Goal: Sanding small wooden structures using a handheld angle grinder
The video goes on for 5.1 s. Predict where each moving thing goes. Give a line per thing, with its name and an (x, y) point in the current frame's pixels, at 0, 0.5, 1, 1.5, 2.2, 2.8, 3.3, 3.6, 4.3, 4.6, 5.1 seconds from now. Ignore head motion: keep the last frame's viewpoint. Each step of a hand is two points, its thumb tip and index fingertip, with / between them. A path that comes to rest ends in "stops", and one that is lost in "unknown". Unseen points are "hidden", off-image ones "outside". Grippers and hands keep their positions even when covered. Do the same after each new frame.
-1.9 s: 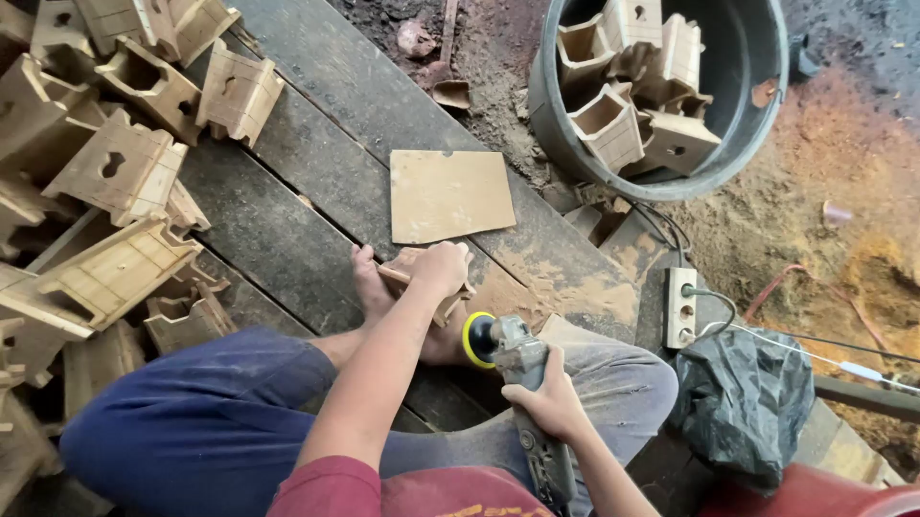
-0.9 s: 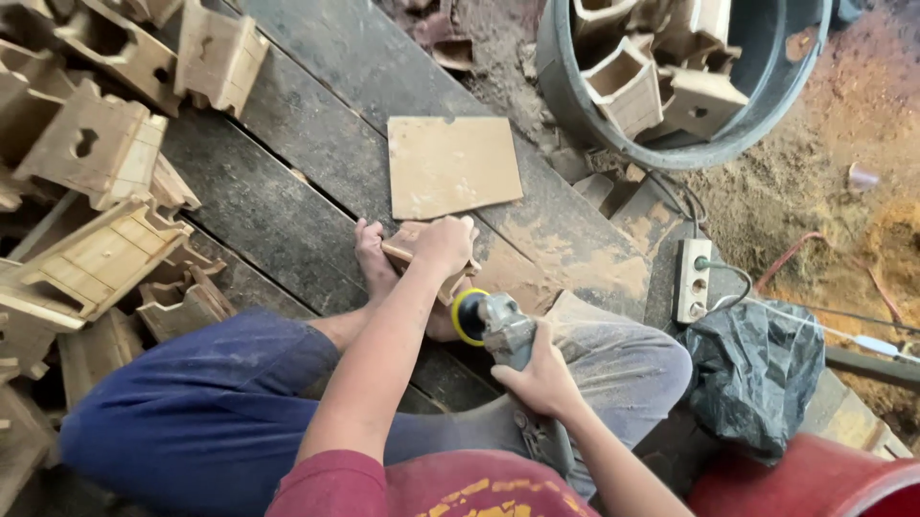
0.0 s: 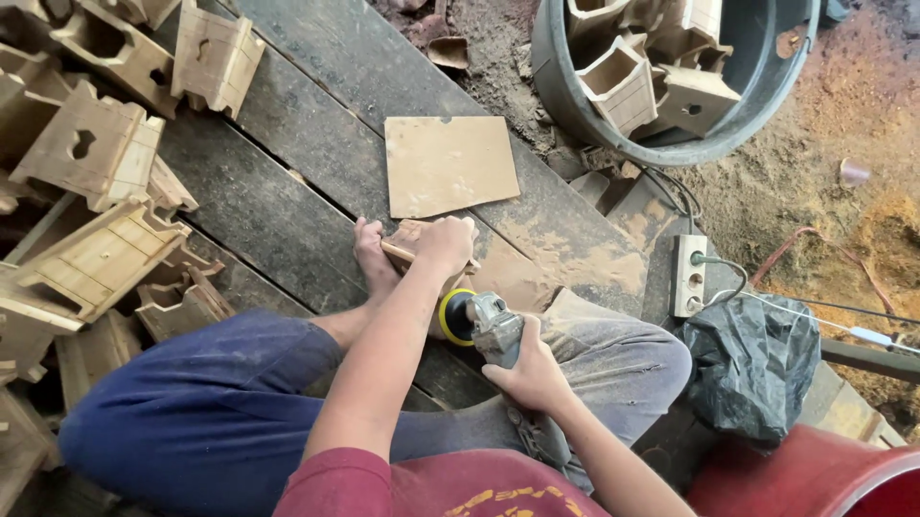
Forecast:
angle grinder with yellow sanding disc: (499, 337) (491, 335) (501, 338) (491, 333) (492, 327) (514, 331) (521, 333) (520, 328) (513, 319) (500, 312) (496, 319)
left hand: (467, 232)/(466, 241) (470, 229)/(463, 239) (471, 231)/(463, 236) (470, 228)/(462, 233) (468, 224)/(461, 229) (458, 248)/(455, 236) (384, 230)/(386, 222) (385, 235)/(385, 228) (439, 235)/(434, 243) (441, 236)/(434, 244) (447, 237)/(435, 250)
right hand: (481, 365)/(517, 326) (473, 368)/(507, 326) (482, 368)/(519, 327) (475, 364)/(510, 326) (472, 359)/(510, 318) (500, 362)/(531, 320) (509, 363)/(542, 325) (506, 359)/(540, 315) (498, 349)/(535, 306) (489, 345)/(520, 300) (475, 346)/(513, 305)

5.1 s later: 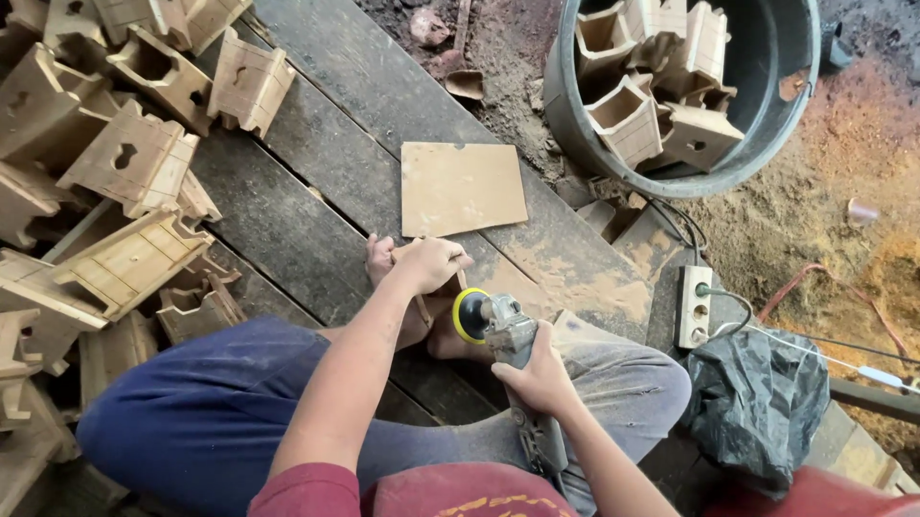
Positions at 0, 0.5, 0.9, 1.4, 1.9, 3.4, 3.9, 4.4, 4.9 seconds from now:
angle grinder with yellow sanding disc: (512, 340) (522, 343) (512, 334) (510, 335) (517, 335) (543, 345) (536, 350) (498, 351) (501, 352)
left hand: (466, 258)/(455, 271) (466, 259)/(457, 270) (468, 259)/(462, 267) (471, 255)/(467, 264) (468, 257)/(464, 265) (464, 254)/(459, 268) (468, 242)/(464, 251) (472, 244)/(463, 253) (477, 249)/(469, 256)
right hand: (490, 365)/(529, 327) (502, 366)/(539, 335) (488, 355)/(527, 323) (486, 360)/(526, 326) (492, 355)/(532, 328) (528, 369)/(566, 346) (523, 375)/(559, 343) (492, 384)/(518, 341) (493, 385)/(520, 341)

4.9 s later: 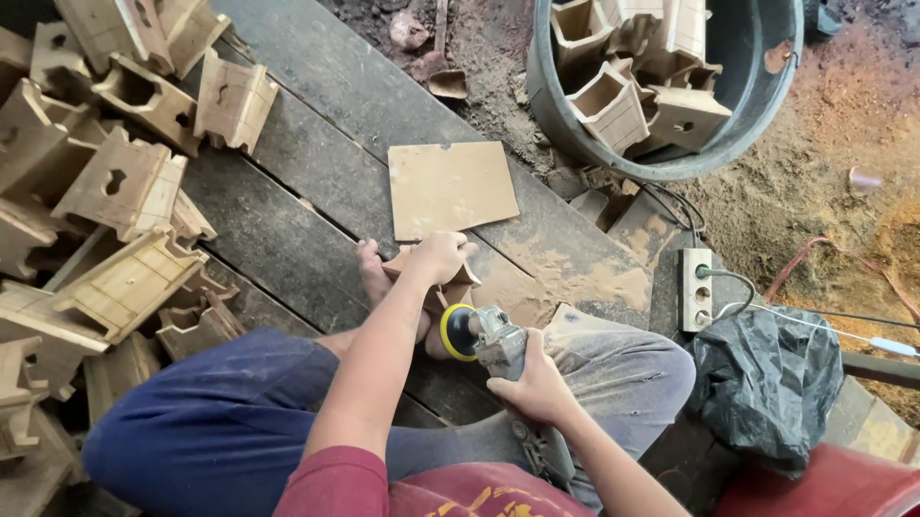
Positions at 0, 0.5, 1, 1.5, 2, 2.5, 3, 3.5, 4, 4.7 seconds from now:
angle grinder with yellow sanding disc: (502, 349) (505, 347) (503, 350) (514, 346) (498, 348) (505, 346) (504, 347) (498, 344) (510, 340) (559, 353)
small hollow wooden structure: (436, 279) (436, 273) (435, 274) (434, 273) (435, 270) (433, 274) (432, 273) (430, 269) (436, 267) (435, 248)
left hand: (471, 248)/(464, 256) (473, 244)/(467, 256) (474, 247)/(469, 258) (472, 245)/(466, 257) (474, 245)/(467, 256) (470, 247)/(464, 259) (473, 245)/(463, 257) (472, 245)/(465, 254) (471, 239)/(463, 248) (402, 228)/(409, 195)
right hand: (496, 382)/(521, 336) (486, 375)/(521, 335) (484, 377)/(519, 341) (492, 370)/(530, 339) (480, 375)/(516, 340) (484, 374)/(522, 335) (482, 372)/(521, 336) (478, 371)/(514, 333) (490, 366)/(527, 332) (544, 385)/(581, 352)

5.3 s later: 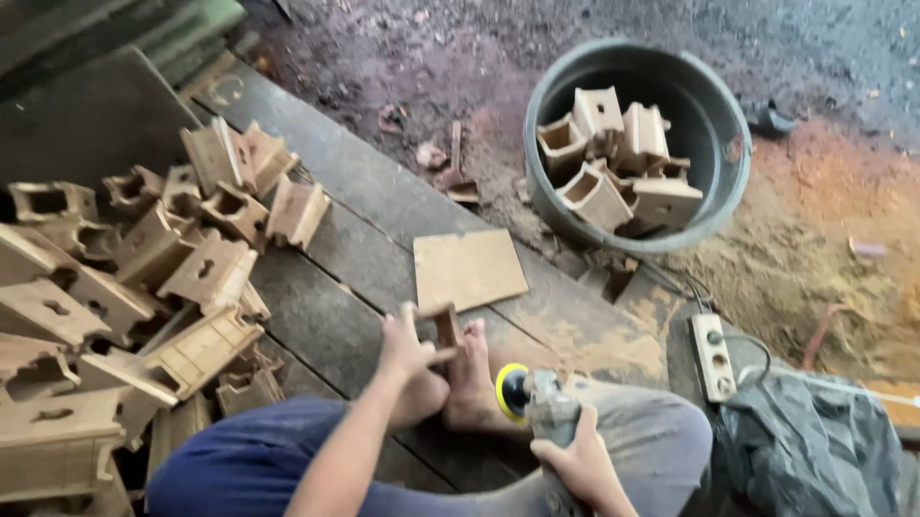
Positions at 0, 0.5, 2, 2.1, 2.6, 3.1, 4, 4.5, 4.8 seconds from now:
angle grinder with yellow sanding disc: (553, 414) (547, 414) (516, 404) (517, 405) (522, 404) (526, 395) (535, 402) (515, 397) (534, 399)
small hollow wooden structure: (436, 333) (441, 351) (445, 361) (445, 360) (449, 362) (448, 358) (454, 365) (444, 355) (452, 365)
left hand: (452, 354)/(412, 312) (460, 340)/(456, 327) (466, 339)/(465, 346) (467, 337)/(465, 345) (473, 339)/(472, 344) (473, 334)/(471, 339) (475, 337)/(475, 343) stops
right hand: (541, 446)/(572, 415) (534, 436)/(571, 398) (496, 430)/(534, 395) (498, 432)/(536, 396) (504, 427)/(540, 399) (504, 419)/(542, 389) (515, 425)/(552, 399) (497, 419)/(532, 391) (511, 423)/(551, 400)

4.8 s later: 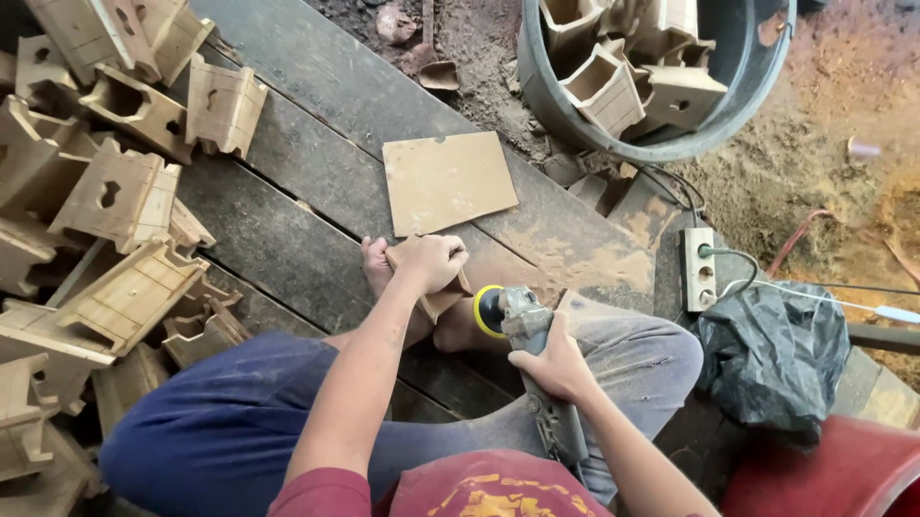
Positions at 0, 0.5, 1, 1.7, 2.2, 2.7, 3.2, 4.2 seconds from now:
angle grinder with yellow sanding disc: (528, 326) (533, 326) (546, 334) (496, 338) (496, 340) (510, 339) (494, 341) (491, 335)
left hand: (464, 254)/(462, 260) (461, 254)/(462, 257) (449, 236)/(451, 239) (458, 235)/(458, 237) (461, 240)/(462, 249) (460, 243)/(462, 248) (465, 240)/(467, 247) (458, 238)/(460, 243)
right hand: (505, 353)/(544, 325) (512, 350)/(551, 323) (535, 361)/(569, 329) (491, 371)/(510, 325) (480, 370)/(513, 331) (491, 365)/(530, 333) (477, 368)/(511, 328) (475, 365)/(511, 331)

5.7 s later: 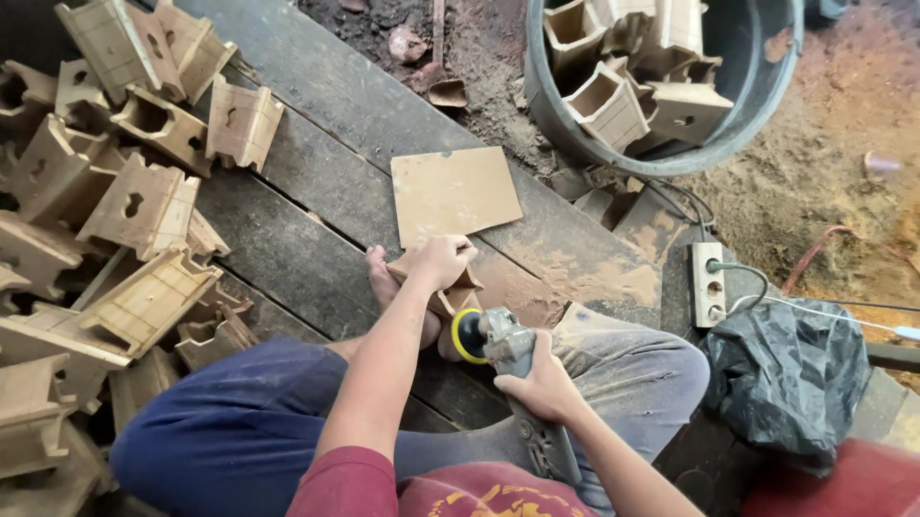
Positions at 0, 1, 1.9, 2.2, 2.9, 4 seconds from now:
angle grinder with yellow sanding disc: (510, 350) (572, 360) (523, 353) (524, 351) (529, 355) (533, 365)
small hollow wooden structure: (438, 283) (453, 288) (450, 298) (455, 302) (451, 304) (454, 311)
left hand: (471, 253)/(472, 258) (433, 317)/(442, 263) (451, 292)/(433, 268) (456, 317)/(442, 279) (460, 314)/(448, 283) (462, 336)/(444, 283)
right hand: (491, 374)/(528, 341) (561, 389)/(589, 353) (517, 385)/(541, 341) (517, 384)/(542, 340) (521, 391)/(550, 345) (513, 395)/(549, 353)

